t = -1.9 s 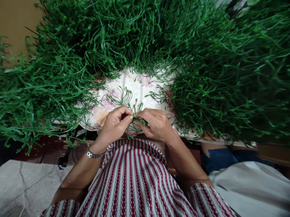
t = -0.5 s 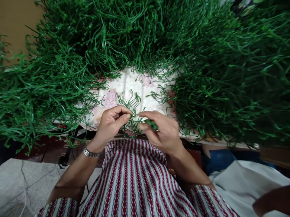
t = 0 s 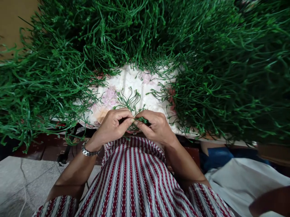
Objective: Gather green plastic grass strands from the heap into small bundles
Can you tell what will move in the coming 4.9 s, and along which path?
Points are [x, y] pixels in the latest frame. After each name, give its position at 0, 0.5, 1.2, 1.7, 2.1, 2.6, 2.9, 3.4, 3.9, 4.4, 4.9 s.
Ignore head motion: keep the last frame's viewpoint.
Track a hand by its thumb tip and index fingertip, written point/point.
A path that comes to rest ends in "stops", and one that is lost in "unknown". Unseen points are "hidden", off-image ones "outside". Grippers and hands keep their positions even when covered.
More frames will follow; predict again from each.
branched green plastic grass sprig: [133, 115] [133, 116] [136, 115] [137, 112] [136, 113] [136, 113] [135, 112] [134, 112] [135, 114] [139, 123] [138, 120]
small bunch of green plastic grass pieces: [143, 121] [142, 129] [148, 112] [178, 105] [151, 115] [149, 115] [148, 117] [147, 120] [149, 125] [148, 125] [186, 113]
left hand: [133, 118]/[133, 125] [131, 126]/[129, 134] [137, 106]/[137, 111] [133, 104]/[134, 106] [137, 105]/[137, 107] [139, 112]/[138, 108] [137, 115]/[137, 114] [138, 119]/[138, 118] [139, 124]/[134, 127] [142, 126]/[133, 130] [134, 108]/[127, 115]
right hand: [136, 121]/[135, 120] [136, 131]/[138, 132] [146, 112]/[143, 114] [165, 102]/[162, 103] [144, 114]/[145, 119] [139, 116]/[142, 115] [140, 118]/[141, 117] [138, 121]/[137, 118] [139, 127]/[140, 127] [140, 132]/[147, 133] [175, 105]/[172, 110]

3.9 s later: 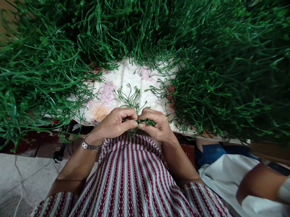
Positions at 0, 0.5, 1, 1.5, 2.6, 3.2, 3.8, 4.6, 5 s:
branched green plastic grass sprig: [134, 112] [137, 120] [136, 118] [129, 117] [136, 115] [133, 109] [138, 111] [140, 116] [143, 121]
small bunch of green plastic grass pieces: [148, 122] [146, 123] [188, 111] [143, 111] [161, 116] [138, 108] [141, 114] [156, 120] [164, 126]
left hand: [138, 122]/[132, 125] [140, 124]/[131, 128] [132, 105]/[125, 111] [134, 101]/[128, 108] [135, 87]/[130, 96] [131, 84]/[125, 92] [135, 109]/[135, 111] [137, 114]/[140, 119] [139, 118]/[143, 123]
right hand: [138, 125]/[139, 124] [138, 130]/[146, 131] [176, 102]/[173, 107] [134, 112]/[135, 105] [156, 112]/[150, 107] [137, 109]/[130, 98] [146, 110]/[140, 110] [143, 122]/[153, 130] [151, 125]/[159, 136]

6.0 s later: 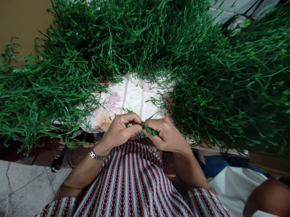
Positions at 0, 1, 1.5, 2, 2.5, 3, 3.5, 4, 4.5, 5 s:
branched green plastic grass sprig: [141, 125] [141, 115] [144, 116] [144, 118] [142, 115] [138, 118] [140, 117] [139, 118] [127, 114] [127, 114]
small bunch of green plastic grass pieces: [151, 131] [150, 118] [153, 123] [154, 126] [157, 118] [152, 118] [151, 117] [149, 116] [127, 149] [183, 135]
long green plastic grass strand: hidden hidden hidden hidden hidden hidden hidden hidden [115, 76] [123, 77]
left hand: [143, 127]/[140, 127] [144, 106]/[138, 109] [147, 107]/[142, 111] [146, 108]/[142, 113] [144, 112]/[145, 102] [142, 109]/[139, 110] [143, 112]/[142, 113] [140, 110]/[139, 113] [128, 89]/[123, 98] [128, 83]/[126, 81]
right hand: [147, 131]/[152, 135] [144, 119]/[146, 124] [146, 120]/[149, 128] [146, 122]/[151, 130] [147, 115]/[144, 121] [143, 116]/[141, 124] [142, 116]/[140, 123] [141, 117]/[141, 124] [133, 136]/[132, 143] [164, 132]/[164, 129]

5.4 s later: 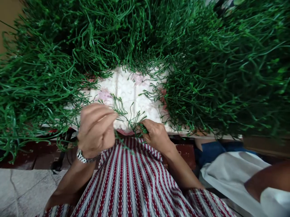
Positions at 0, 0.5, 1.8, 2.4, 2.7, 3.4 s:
branched green plastic grass sprig: [129, 119] [129, 114] [135, 113] [135, 129] [138, 138] [133, 118]
small bunch of green plastic grass pieces: [143, 128] [161, 114] [147, 113] [143, 132] [153, 159] [147, 107]
long green plastic grass strand: [121, 142] hidden [106, 153] [102, 157] hidden hidden
right hand: [141, 128]/[140, 128] [150, 113]/[151, 119] [133, 119]/[132, 104] [147, 129]/[144, 131] [153, 151]/[156, 158] [136, 110]/[135, 106]

